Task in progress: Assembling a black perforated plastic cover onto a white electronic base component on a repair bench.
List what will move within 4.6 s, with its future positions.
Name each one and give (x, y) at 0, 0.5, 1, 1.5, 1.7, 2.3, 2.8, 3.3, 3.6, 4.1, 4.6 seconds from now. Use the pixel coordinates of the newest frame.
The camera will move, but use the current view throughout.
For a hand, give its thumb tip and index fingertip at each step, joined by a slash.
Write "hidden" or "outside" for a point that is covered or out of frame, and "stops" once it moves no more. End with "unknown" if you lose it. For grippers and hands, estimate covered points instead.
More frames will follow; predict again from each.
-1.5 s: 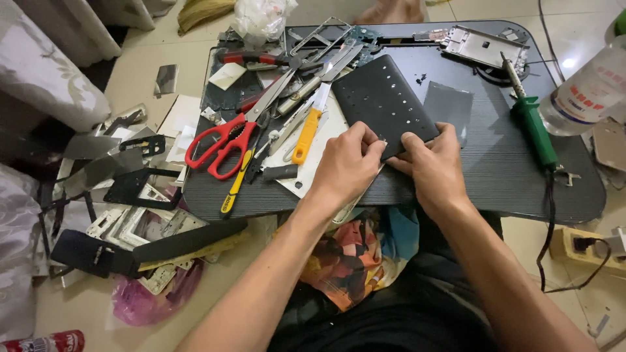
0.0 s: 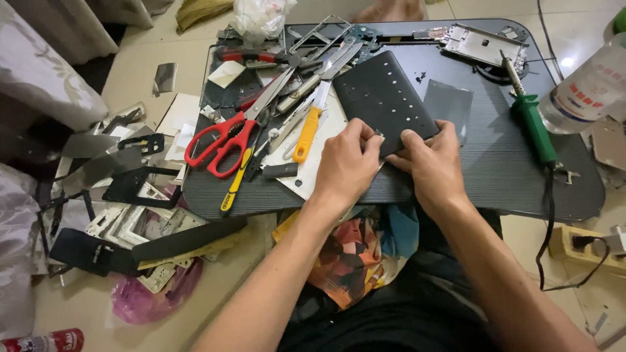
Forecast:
black perforated plastic cover: (384, 103) (386, 102) (387, 98) (386, 99) (387, 99) (409, 121) (406, 125) (402, 124) (401, 125) (402, 129) (400, 131)
small silvery scraping piece: (379, 136) (383, 137) (377, 133) (374, 134) (380, 136) (361, 127) (370, 123) (361, 118) (358, 116) (355, 116) (350, 112)
left hand: (375, 140)/(373, 144) (379, 141)/(377, 144) (373, 137)/(374, 141) (373, 139)/(371, 140) (377, 141)/(372, 143) (359, 126)/(357, 135) (366, 123)/(362, 126) (356, 118)/(353, 120) (352, 117)/(350, 120) (355, 118)/(350, 122) (346, 113)/(343, 116)
right hand: (410, 134)/(429, 122) (412, 133)/(428, 123) (409, 132)/(428, 119) (407, 133)/(427, 118) (406, 131)/(430, 118) (437, 142)/(468, 131) (437, 145)/(458, 118) (433, 144)/(453, 115) (417, 140)/(451, 113) (411, 143)/(445, 116) (410, 145)/(441, 116)

